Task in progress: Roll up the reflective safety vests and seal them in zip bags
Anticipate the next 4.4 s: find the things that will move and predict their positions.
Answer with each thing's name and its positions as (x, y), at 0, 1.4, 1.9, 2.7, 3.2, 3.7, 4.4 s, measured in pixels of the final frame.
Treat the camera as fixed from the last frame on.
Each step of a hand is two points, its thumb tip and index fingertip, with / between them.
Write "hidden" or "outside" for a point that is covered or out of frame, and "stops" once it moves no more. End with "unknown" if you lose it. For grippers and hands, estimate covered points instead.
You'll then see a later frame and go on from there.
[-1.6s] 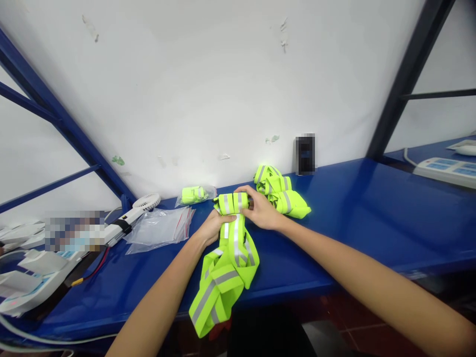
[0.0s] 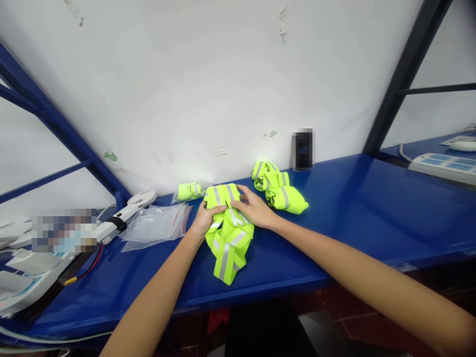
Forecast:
neon yellow reflective safety vest: (228, 228) (226, 223) (224, 228) (234, 199) (239, 191) (248, 184) (245, 184)
left hand: (227, 206)/(223, 195) (223, 203)/(218, 194) (225, 205)/(222, 193) (218, 200)/(222, 202) (224, 205)/(218, 204) (225, 200)/(226, 207) (220, 204)/(213, 203)

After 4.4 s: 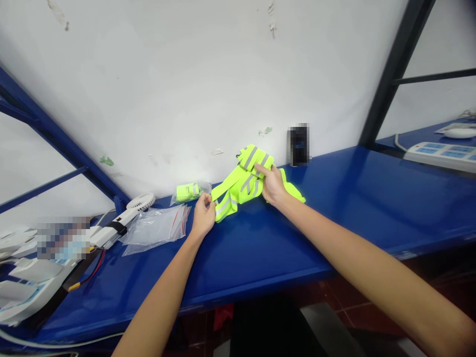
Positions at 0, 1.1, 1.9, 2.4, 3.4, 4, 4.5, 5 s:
neon yellow reflective safety vest: (242, 182) (246, 180) (247, 175) (247, 175) (248, 176) (238, 197) stops
left hand: (218, 203)/(211, 203) (224, 202)/(218, 185) (214, 194)/(207, 189) (214, 198)/(210, 194) (221, 203)/(222, 213) (234, 215)/(235, 198) (236, 214)/(224, 186) (243, 221)/(240, 217)
right hand: (255, 164)/(257, 159) (263, 160)/(266, 154) (264, 159)/(268, 154) (260, 160)/(264, 155) (263, 158)/(261, 149) (246, 171)/(239, 165) (248, 170)/(246, 163) (249, 173)/(254, 163)

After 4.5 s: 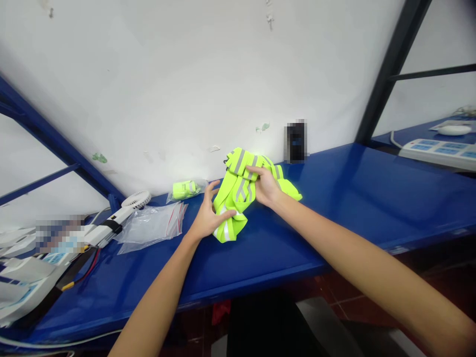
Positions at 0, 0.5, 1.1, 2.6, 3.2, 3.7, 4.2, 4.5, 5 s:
neon yellow reflective safety vest: (236, 191) (238, 192) (232, 203) (228, 215) (226, 207) (225, 208) (222, 214) (224, 211) (224, 204)
left hand: (232, 212)/(221, 183) (240, 219)/(237, 215) (235, 213)/(235, 200) (235, 209)/(234, 204) (234, 212)/(234, 204) (232, 212)/(231, 201) (228, 209)/(225, 199) (230, 210)/(226, 196) (228, 207)/(224, 193)
right hand: (245, 167)/(243, 161) (245, 171)/(251, 160) (233, 180)/(237, 169) (236, 199)/(217, 185) (231, 188)/(226, 171) (235, 190)/(225, 176) (225, 206)/(220, 197) (224, 204)/(221, 183) (225, 202)/(223, 185)

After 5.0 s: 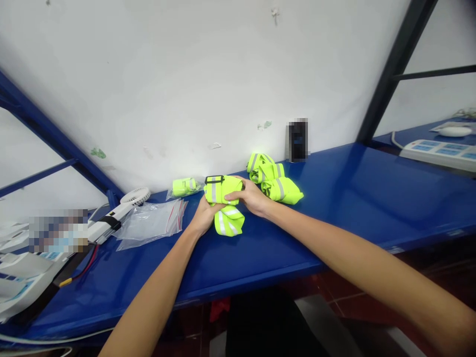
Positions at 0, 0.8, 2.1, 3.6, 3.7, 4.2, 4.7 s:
neon yellow reflective safety vest: (225, 201) (233, 180) (229, 186) (227, 207) (227, 207) (222, 205) (221, 212)
right hand: (226, 199)/(224, 182) (239, 177)/(249, 161) (238, 187)/(232, 168) (224, 195)/(223, 198) (225, 192)/(223, 196) (218, 220)/(210, 196) (215, 227)/(211, 195)

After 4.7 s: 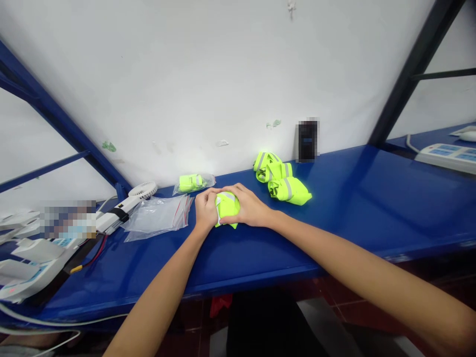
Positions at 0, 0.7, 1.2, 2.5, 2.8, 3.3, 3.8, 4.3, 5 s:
neon yellow reflective safety vest: (227, 208) (227, 209) (224, 206) (234, 196) (233, 198) (240, 191) (238, 198) (239, 197) (242, 194)
clear plastic zip bag: (160, 213) (160, 213) (165, 211) (198, 200) (198, 199) (209, 191) (206, 195) stops
left hand: (215, 193)/(224, 193) (217, 194)/(224, 199) (188, 199)/(177, 200) (221, 192)/(222, 198) (221, 192)/(225, 194) (237, 204)/(235, 190) (238, 212)/(233, 183) (243, 215)/(236, 186) (232, 208)/(236, 183)
right hand: (221, 224)/(218, 191) (226, 228)/(220, 196) (226, 225)/(222, 192) (230, 206)/(237, 185) (229, 208)/(234, 189) (234, 196)/(241, 187) (233, 204)/(234, 195) (235, 202)/(236, 191) (233, 197)/(240, 189)

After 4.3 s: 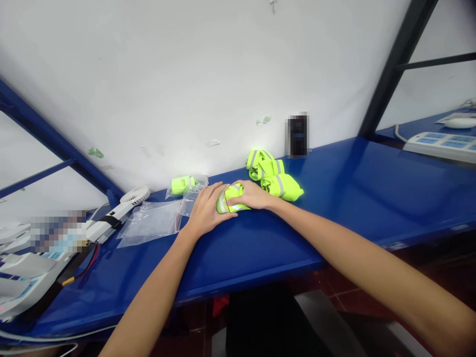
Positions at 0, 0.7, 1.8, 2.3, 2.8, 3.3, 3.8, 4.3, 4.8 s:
neon yellow reflective safety vest: (232, 197) (235, 195) (232, 203) (232, 203) (231, 203) (230, 201) (223, 198) (213, 192) (213, 194)
clear plastic zip bag: (196, 199) (199, 200) (198, 208) (200, 208) (202, 206) (201, 205) (206, 205) (209, 196) (215, 199)
left hand: (237, 215)/(228, 187) (226, 209)/(229, 184) (230, 217)/(232, 192) (229, 215)/(232, 190) (231, 216)/(232, 188) (230, 214)/(230, 187) (227, 209)/(225, 185) (222, 197)/(212, 179) (221, 196)/(213, 178)
right hand: (227, 203)/(229, 192) (226, 198)/(233, 189) (225, 209)/(235, 194) (227, 200)/(236, 194) (230, 190)/(234, 193) (225, 197)/(233, 188) (227, 190)/(232, 186) (227, 201)/(215, 182) (226, 202)/(211, 183)

